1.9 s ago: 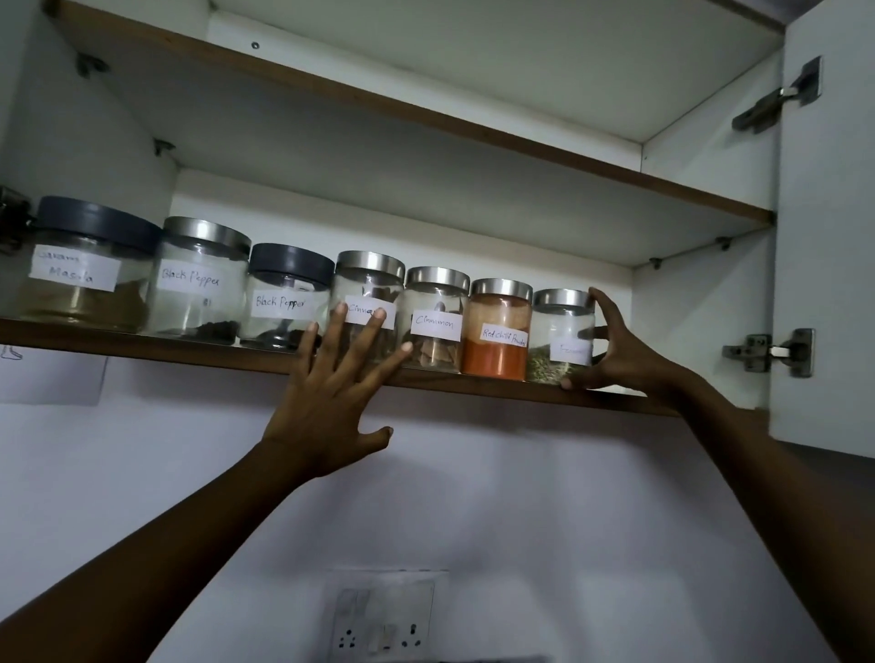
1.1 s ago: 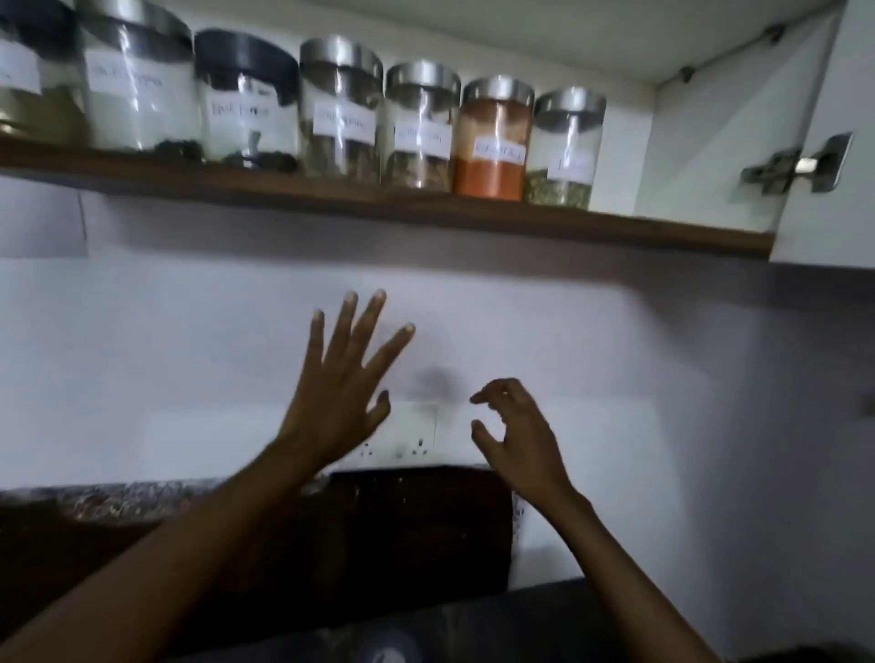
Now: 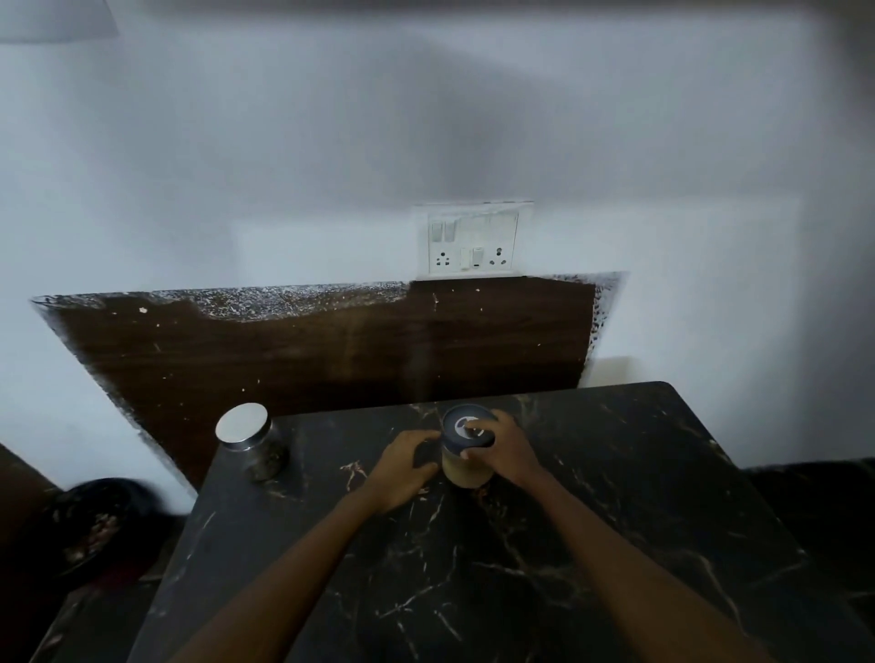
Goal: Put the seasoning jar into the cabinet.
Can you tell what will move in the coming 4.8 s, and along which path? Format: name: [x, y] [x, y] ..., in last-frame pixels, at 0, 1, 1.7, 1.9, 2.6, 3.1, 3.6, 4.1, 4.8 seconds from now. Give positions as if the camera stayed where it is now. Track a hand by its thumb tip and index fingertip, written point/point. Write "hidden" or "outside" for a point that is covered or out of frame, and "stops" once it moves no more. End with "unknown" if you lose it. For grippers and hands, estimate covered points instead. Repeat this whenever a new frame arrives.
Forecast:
coriander powder jar with dark lid: [468, 446] [440, 413] [432, 399] [424, 410] [433, 412] [423, 410] [434, 386] [545, 130] hidden
left hand: [436, 464]/[440, 429] [419, 399]/[422, 373] [413, 380]/[421, 370] [457, 408]/[414, 366] [420, 392]/[427, 374] [411, 384]/[433, 373] [412, 361]/[443, 352] [477, 156]/[504, 160] outside
right hand: [462, 453]/[471, 420] [462, 341]/[457, 364] [471, 346]/[478, 334] [468, 341]/[469, 333] [469, 350]/[472, 340] [473, 345]/[467, 320] [483, 327]/[483, 287] [507, 317]/[618, 34] outside

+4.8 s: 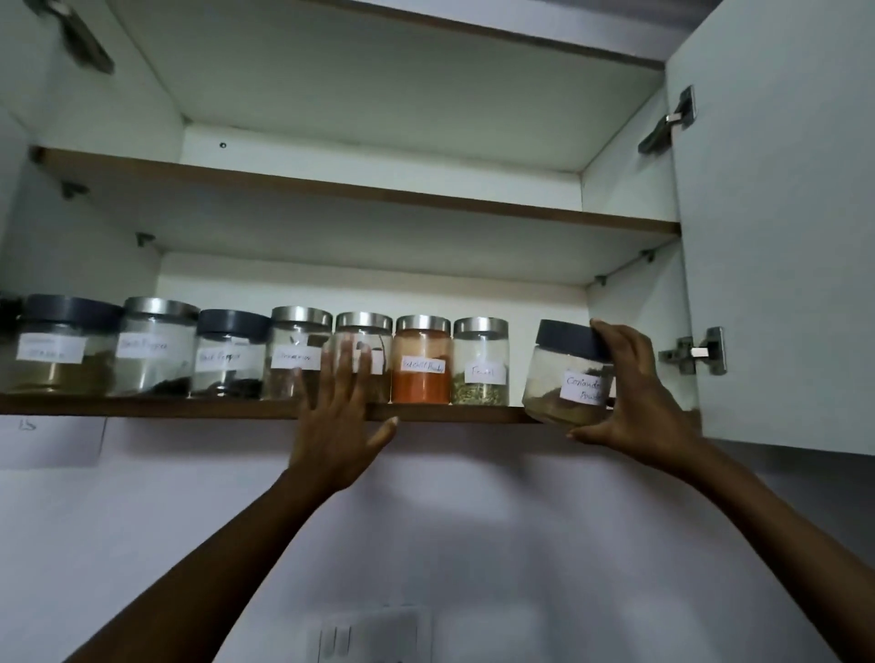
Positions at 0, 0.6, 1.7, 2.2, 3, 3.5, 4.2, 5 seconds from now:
coriander powder jar with dark lid: [569, 375] [541, 366] [540, 375] stops
left hand: [400, 412]/[365, 347] [386, 436]/[362, 368] [160, 623]/[188, 615] outside outside outside outside outside
right hand: [569, 443]/[586, 321] [545, 406]/[544, 320] [256, 576]/[245, 575] outside outside outside outside outside

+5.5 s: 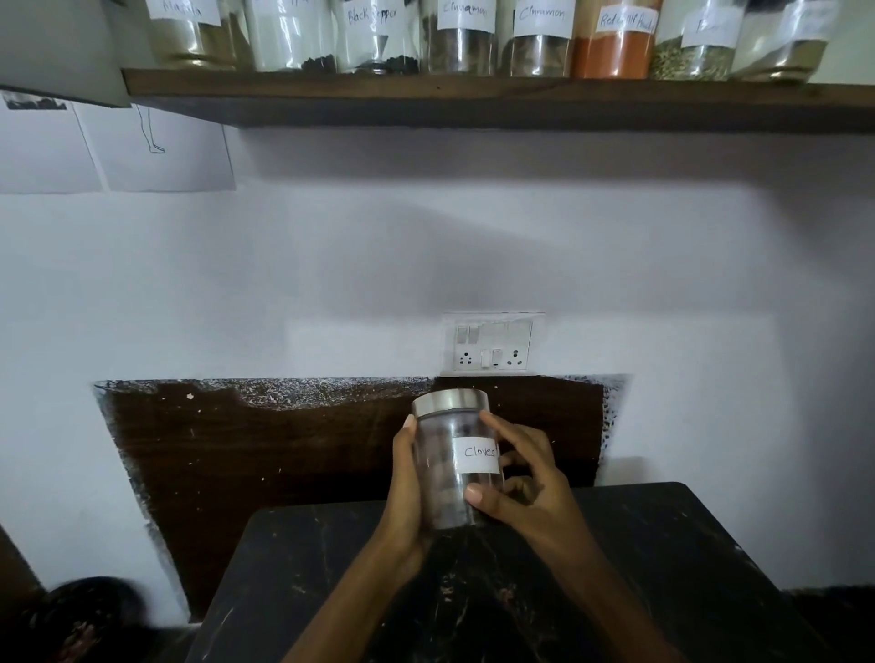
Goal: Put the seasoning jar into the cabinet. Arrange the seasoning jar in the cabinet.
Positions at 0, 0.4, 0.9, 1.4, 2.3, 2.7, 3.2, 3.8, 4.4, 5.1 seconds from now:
garam masala jar with dark lid: [195, 33] [195, 33] [195, 33] [195, 33] [195, 33] [195, 33] [195, 33] [195, 33] [195, 33] [202, 15]
cloves jar with steel lid: [458, 458] [460, 445] [456, 442] [519, 373] outside outside outside outside outside hidden
left hand: [416, 421]/[477, 439] [411, 404]/[476, 416] [407, 396]/[473, 408] [467, 305]/[520, 336] [607, 154]/[613, 62] [606, 163]/[606, 66] [603, 167]/[610, 63] [595, 180]/[616, 60] [342, 115]/[339, 108] [182, 3]/outside
right hand: [465, 503]/[479, 420] [467, 505]/[476, 405] [468, 500]/[477, 396] [504, 442]/[568, 282] [872, 64]/outside [857, 65]/outside [835, 70]/outside [795, 57]/outside [543, 104]/[530, 64] [289, 22]/outside

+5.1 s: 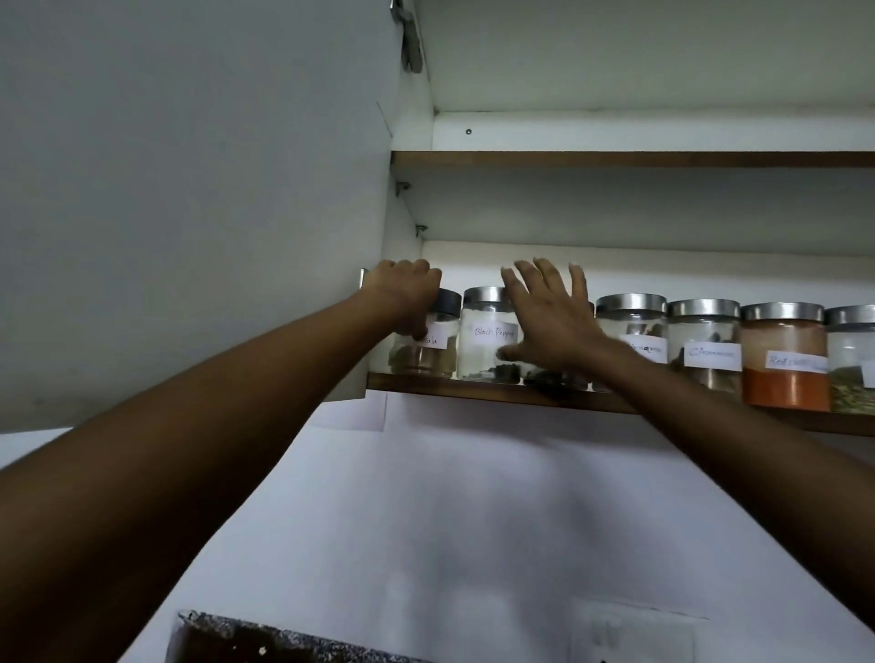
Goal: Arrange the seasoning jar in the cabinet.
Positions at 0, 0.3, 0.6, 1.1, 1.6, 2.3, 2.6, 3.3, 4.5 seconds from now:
garam masala jar with dark lid: [427, 335] [425, 334] [425, 336] [431, 343] [435, 349] [439, 352] stops
black pepper jar with steel lid: [489, 335] [490, 336] [490, 336] [487, 341] [480, 347] stops
black pepper jar with dark lid: [554, 375] [554, 375] [554, 375] [554, 375] [554, 375] [554, 375] [554, 375] [554, 375] [555, 345]
left hand: [424, 336]/[432, 276] [433, 304]/[424, 288] [434, 283]/[428, 283] [450, 311]/[434, 308] [444, 325]/[435, 318] [439, 335]/[434, 303] [434, 342]/[428, 296] [455, 296]/[454, 304] [562, 311]/[560, 304]
right hand: [499, 351]/[509, 266] [501, 320]/[508, 305] [509, 280]/[489, 281] [495, 299]/[494, 298] [457, 313]/[474, 308] [459, 326]/[470, 316] [460, 330]/[470, 319] [465, 276]/[467, 276] [648, 294]/[667, 311]

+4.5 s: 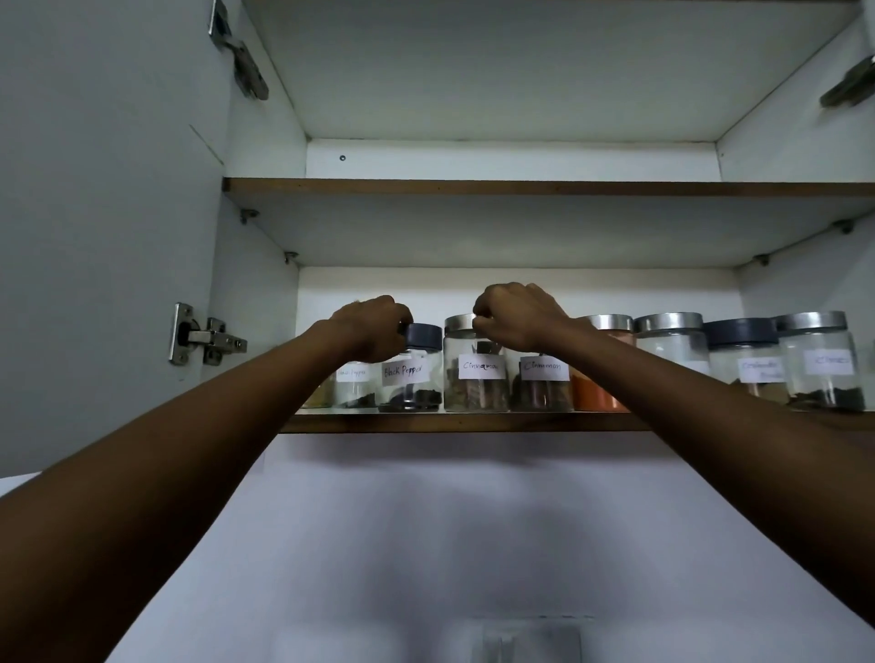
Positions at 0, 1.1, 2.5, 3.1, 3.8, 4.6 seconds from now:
cinnamon jar with steel lid: [476, 365] [449, 375] [459, 387] [463, 377] stops
cinnamon jar with steel lid: [540, 372] [540, 372] [540, 372] [540, 372] [540, 372] [568, 369]
left hand: [406, 334]/[409, 327] [392, 353]/[395, 354] [440, 350]/[435, 319] [449, 372]/[423, 328] [440, 379]/[437, 373] [545, 320]/[547, 302]
right hand: [481, 314]/[498, 329] [434, 338]/[450, 332] [445, 352]/[449, 331] [430, 324]/[428, 315] [601, 301]/[592, 301] [621, 317]/[602, 313]

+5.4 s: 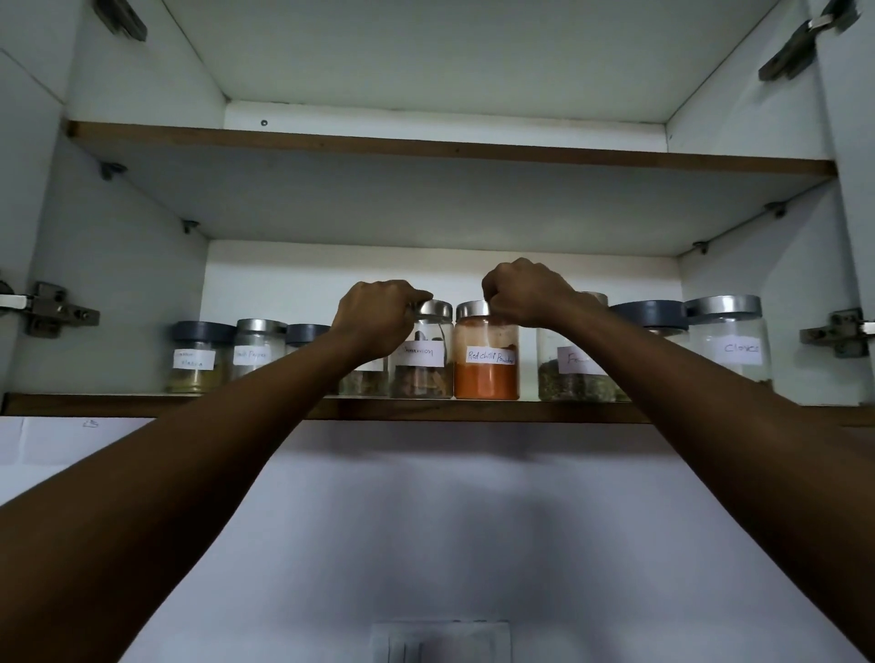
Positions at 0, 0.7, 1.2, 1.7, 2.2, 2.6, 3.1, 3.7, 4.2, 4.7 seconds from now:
red chilli powder jar: [487, 351] [462, 360] stops
coriander powder jar with dark lid: [651, 328] [651, 328] [651, 328] [651, 328] [651, 328] [651, 328] [651, 328] [651, 328] [651, 328] [651, 353]
left hand: [406, 298]/[429, 288] [402, 318]/[411, 316] [408, 337]/[415, 313] [416, 351]/[425, 291] [434, 343]/[429, 313] [438, 370]/[416, 352] [434, 366]/[424, 365] [430, 356]/[420, 361] [614, 285]/[593, 263] [575, 284]/[579, 281]
right hand: [500, 302]/[494, 306] [451, 320]/[459, 311] [448, 332]/[459, 326] [451, 340]/[461, 308] [451, 322]/[457, 299] [458, 294]/[456, 293] [495, 424]/[499, 417] [512, 434]/[501, 408] [681, 317]/[672, 283] [672, 319]/[664, 317]

